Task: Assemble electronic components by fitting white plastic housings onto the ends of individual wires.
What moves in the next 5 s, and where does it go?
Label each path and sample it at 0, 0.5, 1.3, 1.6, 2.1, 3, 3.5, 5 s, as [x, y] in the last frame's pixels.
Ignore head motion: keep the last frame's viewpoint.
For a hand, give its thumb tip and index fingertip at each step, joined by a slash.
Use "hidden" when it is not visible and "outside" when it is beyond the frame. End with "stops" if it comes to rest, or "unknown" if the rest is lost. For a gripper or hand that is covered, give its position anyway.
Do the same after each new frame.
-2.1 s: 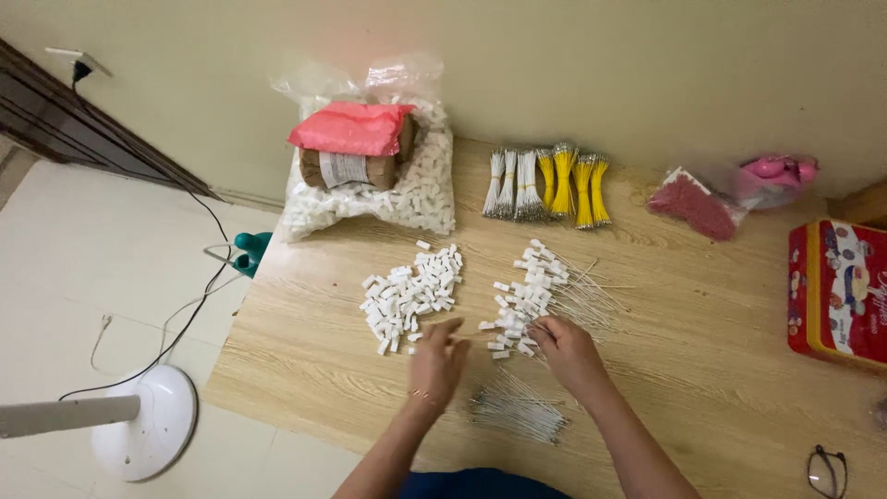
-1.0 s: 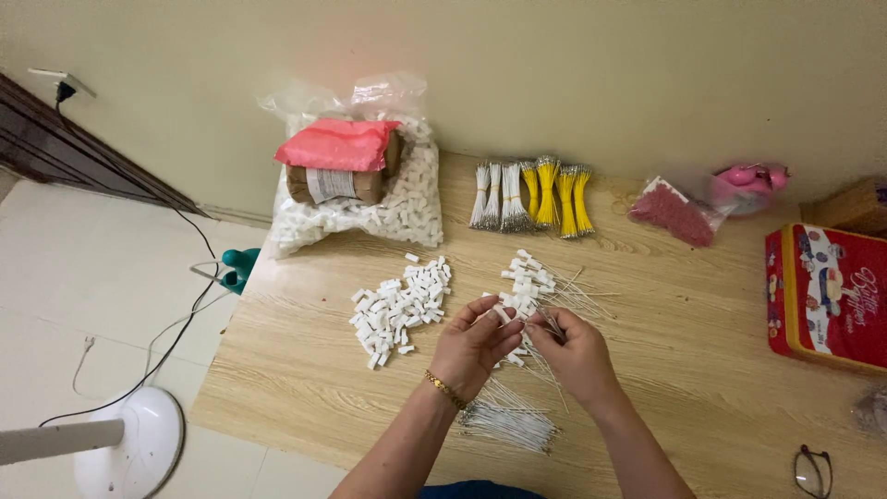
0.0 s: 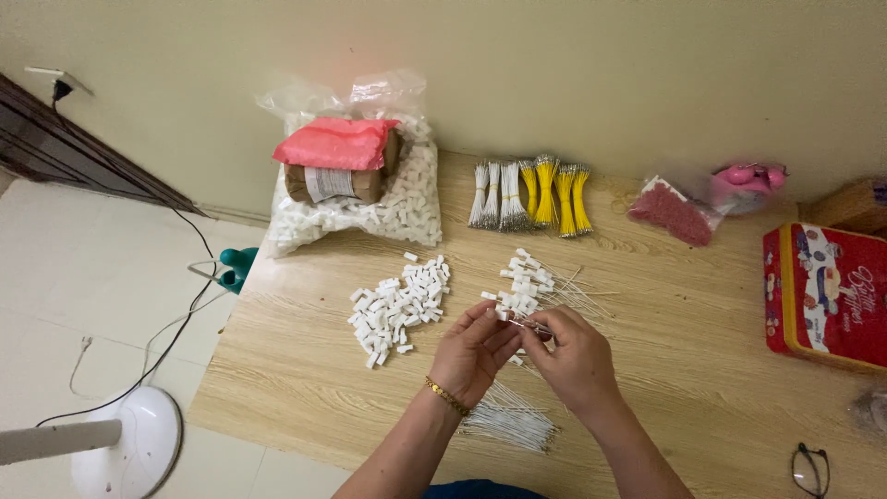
left hand: [490, 314]/[493, 304] [496, 318]/[499, 307] [498, 330]/[497, 325] [415, 349]/[419, 333] [459, 331]/[460, 323] [498, 315]/[509, 313] [506, 319]/[509, 321] [442, 321]/[442, 310]
right hand: [528, 335]/[531, 323] [525, 333]/[526, 330] [518, 339]/[524, 346] [529, 339]/[527, 345] [529, 326]/[529, 320] [531, 339]/[530, 333] [530, 341]/[528, 333] [531, 336]/[529, 323]

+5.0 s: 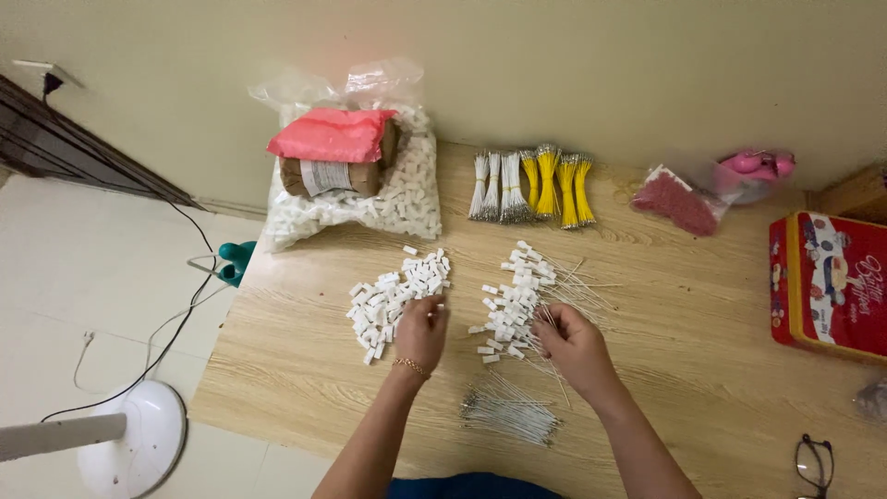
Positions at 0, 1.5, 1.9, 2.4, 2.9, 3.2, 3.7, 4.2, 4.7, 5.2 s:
left hand: [446, 313]/[446, 302] [508, 312]/[506, 302] [500, 323]/[497, 307] [438, 322]/[438, 320] [492, 312]/[494, 304] [516, 322]/[516, 314] [518, 320]/[519, 313] [517, 320]/[518, 318] [503, 318]/[514, 300] [503, 318]/[517, 310]

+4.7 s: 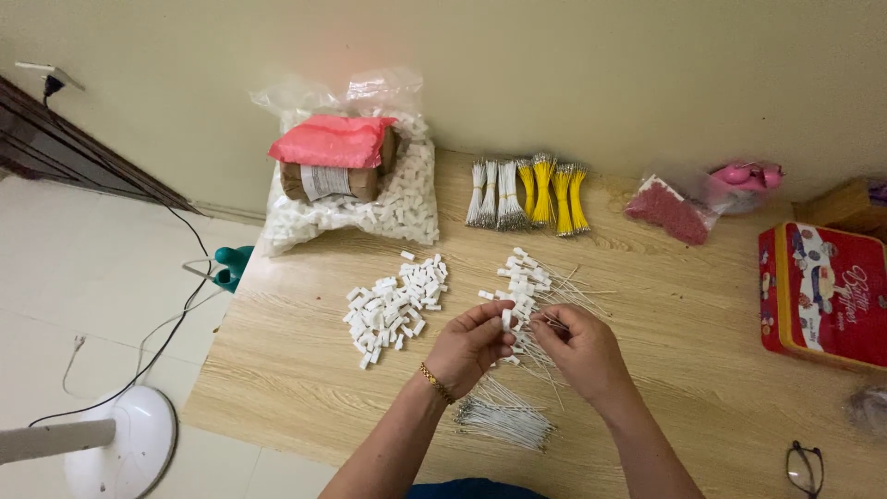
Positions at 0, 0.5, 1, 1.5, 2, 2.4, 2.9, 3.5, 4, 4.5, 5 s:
small bunch of white wires: [550, 323] [546, 324] [539, 325] [536, 326] [526, 339] [536, 338] [543, 327] [541, 329] [537, 329] stops
white plastic housing: [506, 319] [509, 322] [509, 322] [514, 322] [507, 340] hidden hidden hidden hidden hidden hidden
left hand: [498, 320]/[509, 303] [498, 320]/[512, 312] [498, 312]/[506, 314] [500, 309]/[506, 317] [493, 323]/[492, 321] [426, 330]/[423, 327] [502, 333]/[505, 310] [497, 321]/[505, 311] stops
right hand: [537, 329]/[536, 326] [537, 330]/[537, 325] [536, 332]/[527, 323] [529, 332]/[528, 332] [526, 345]/[523, 344] [542, 342]/[529, 332] [534, 327]/[528, 316] [535, 332]/[532, 331] [534, 335]/[529, 333] [534, 338]/[529, 333] [528, 339]/[525, 337]

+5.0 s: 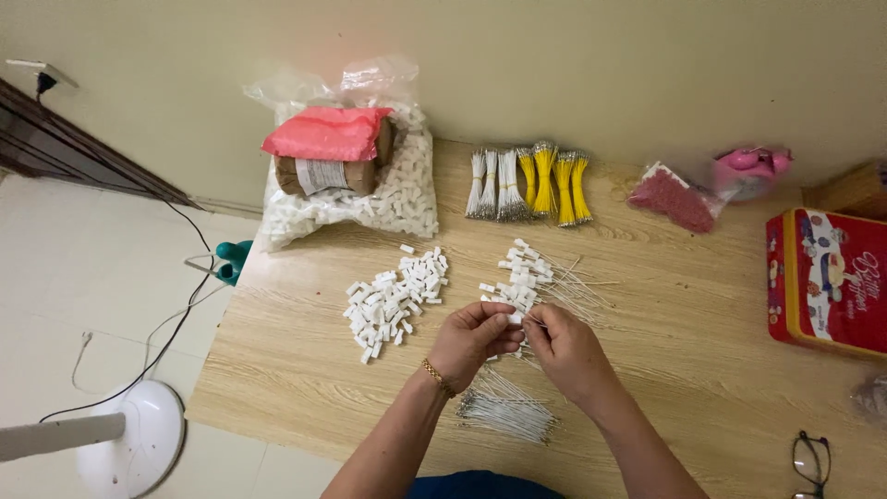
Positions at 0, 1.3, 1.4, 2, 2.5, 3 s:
left hand: [501, 318]/[508, 308] [421, 306]/[420, 296] [423, 308]/[421, 293] [499, 309]/[492, 297] [500, 301]/[503, 307] [499, 301]/[500, 309]

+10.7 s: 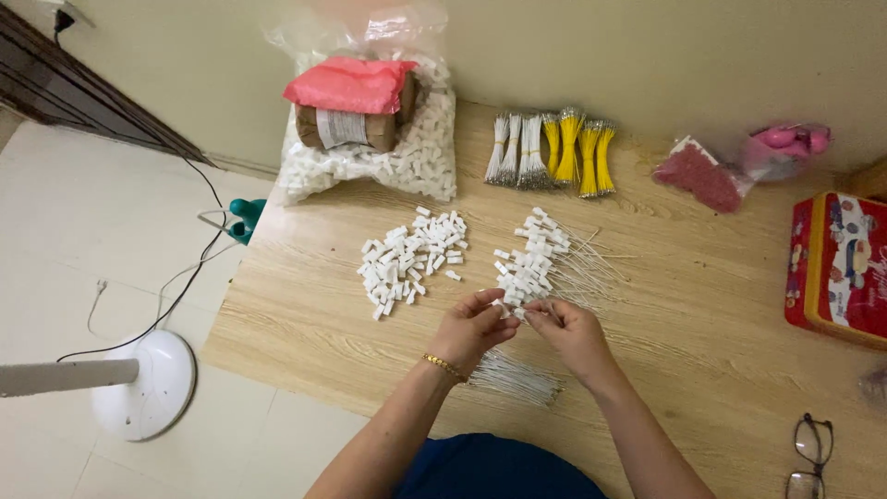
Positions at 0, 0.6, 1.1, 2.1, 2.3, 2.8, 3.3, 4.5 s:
small bunch of white wires: [541, 310] [550, 298] [556, 296] [544, 293] [542, 300] [556, 288] [558, 296] [562, 295]
white plastic housing: [502, 308] [516, 289] [524, 286] [529, 287] [526, 293] hidden hidden hidden
left hand: [498, 308]/[499, 294] [503, 284]/[506, 275] [511, 282]/[513, 273] [523, 286]/[521, 278] [523, 293]/[520, 286] [456, 282]/[455, 274] [504, 289]/[503, 278] [516, 290]/[514, 276]
right hand: [533, 322]/[530, 312] [538, 300]/[539, 300] [543, 296]/[544, 295] [547, 300]/[548, 298] [545, 307]/[545, 306] [551, 293]/[553, 288] [543, 303]/[545, 297] [547, 304]/[549, 299]

